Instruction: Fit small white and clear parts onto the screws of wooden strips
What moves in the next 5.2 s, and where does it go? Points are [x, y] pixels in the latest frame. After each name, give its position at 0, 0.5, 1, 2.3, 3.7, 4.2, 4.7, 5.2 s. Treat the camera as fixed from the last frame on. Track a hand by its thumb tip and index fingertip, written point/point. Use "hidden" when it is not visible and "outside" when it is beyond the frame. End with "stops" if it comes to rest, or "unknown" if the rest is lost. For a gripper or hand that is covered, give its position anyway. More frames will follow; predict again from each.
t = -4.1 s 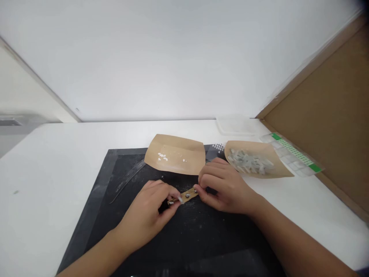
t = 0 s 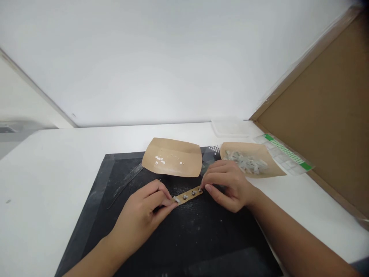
wooden strip with screws: [186, 197] [187, 199] [188, 200] hidden [176, 208] [174, 207] [171, 209] [178, 207]
small translucent white piece: [176, 200] [179, 203] [180, 207] stops
left hand: [173, 202]/[170, 209] [176, 208]/[171, 212] [178, 211]/[169, 214] [181, 218]/[169, 222] [157, 184]/[164, 173] [158, 187]/[166, 178] [164, 191]/[163, 185] [175, 201]/[175, 202]
right hand: [207, 187]/[204, 191] [203, 190]/[204, 193] [202, 191]/[203, 195] [178, 233]/[177, 218] [177, 214]/[176, 213] [174, 214]/[171, 219] [177, 211]/[178, 207] [177, 205]/[177, 196]

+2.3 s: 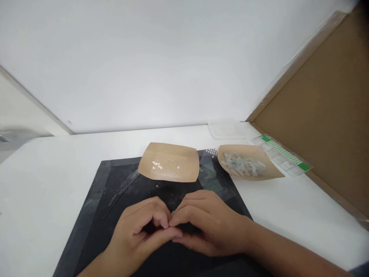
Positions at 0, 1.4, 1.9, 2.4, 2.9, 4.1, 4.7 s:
left hand: [177, 227]/[165, 232] [152, 192]/[159, 180] [153, 195]/[161, 184] [160, 198]/[158, 192] [171, 208]/[171, 210] [161, 212]/[171, 198] [159, 210]/[170, 192]
right hand: [173, 243]/[173, 228] [173, 223]/[172, 221] [170, 222]/[168, 227] [174, 219]/[173, 215] [173, 213]/[173, 204] [180, 201]/[176, 202] [195, 169]/[190, 165]

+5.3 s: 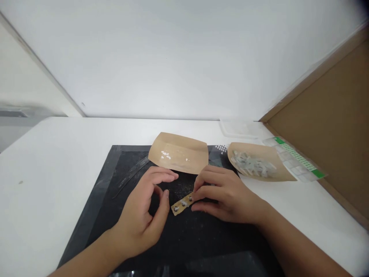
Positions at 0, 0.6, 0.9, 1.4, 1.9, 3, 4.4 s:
small metal screw: [199, 193] [199, 193] [199, 193] [199, 193] [199, 193] [199, 192] [191, 192]
left hand: [166, 194]/[175, 180] [162, 187]/[169, 176] [162, 189]/[169, 178] [163, 189]/[170, 177] [163, 190]/[170, 178] [165, 189]/[172, 179] [177, 208]/[187, 191]
right hand: [194, 207]/[196, 202] [193, 197]/[196, 202] [194, 197]/[196, 199] [207, 198]/[205, 196] [214, 192]/[207, 195] [204, 192]/[203, 192] [196, 197]/[200, 195]

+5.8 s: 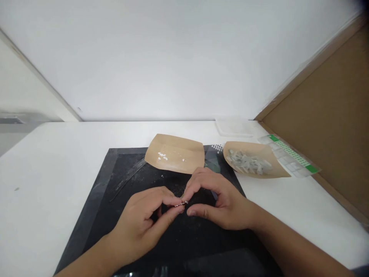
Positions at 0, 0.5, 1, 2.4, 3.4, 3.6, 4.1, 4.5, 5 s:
right hand: [186, 213]/[186, 204] [186, 203]/[187, 204] [185, 201]/[189, 203] [186, 197]/[187, 202] [184, 197]/[191, 191] [185, 198]/[182, 193] [185, 198]/[190, 200] [188, 214]/[187, 202] [191, 197]/[192, 203]

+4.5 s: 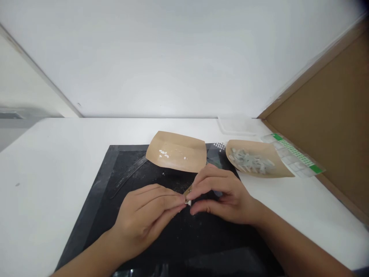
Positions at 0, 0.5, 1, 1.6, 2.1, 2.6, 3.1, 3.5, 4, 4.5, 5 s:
small metal screw: [188, 202] [186, 199] [183, 199] [182, 197] [181, 197] [181, 194] [174, 187] [173, 186] [173, 186] [174, 186] [175, 188]
left hand: [180, 205]/[188, 201] [181, 202]/[187, 198] [180, 200]/[185, 199] [179, 200]/[183, 200] [178, 197]/[182, 197] [177, 196]/[181, 197] [172, 189]/[174, 189] [172, 189]/[174, 188] [171, 189]/[173, 188] [172, 189]/[175, 189] [173, 191]/[177, 189]
right hand: [191, 214]/[190, 201] [193, 196]/[194, 202] [198, 196]/[196, 202] [197, 198]/[195, 202] [196, 196]/[194, 198] [196, 191]/[196, 196] [209, 173]/[207, 178] [210, 167]/[212, 179] [210, 165]/[210, 175] [204, 174]/[216, 186] [198, 175]/[205, 177]

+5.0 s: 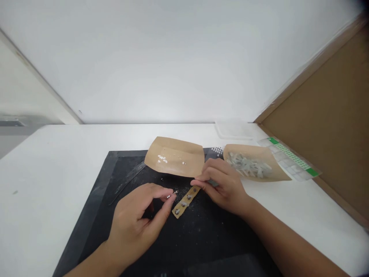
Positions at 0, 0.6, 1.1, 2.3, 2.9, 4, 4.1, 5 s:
small metal screw: [172, 194] [173, 195] [179, 198] [194, 190] stops
left hand: [170, 196]/[174, 195] [170, 198]/[176, 195] [173, 202]/[179, 198] [182, 218]/[183, 202] [178, 211]/[178, 205] stops
right hand: [195, 180]/[201, 182] [197, 172]/[194, 170] [185, 209]/[182, 196] [200, 189]/[200, 189] [199, 188]/[202, 190] [200, 191]/[194, 191] [200, 191]/[195, 191] [199, 190]/[202, 191]

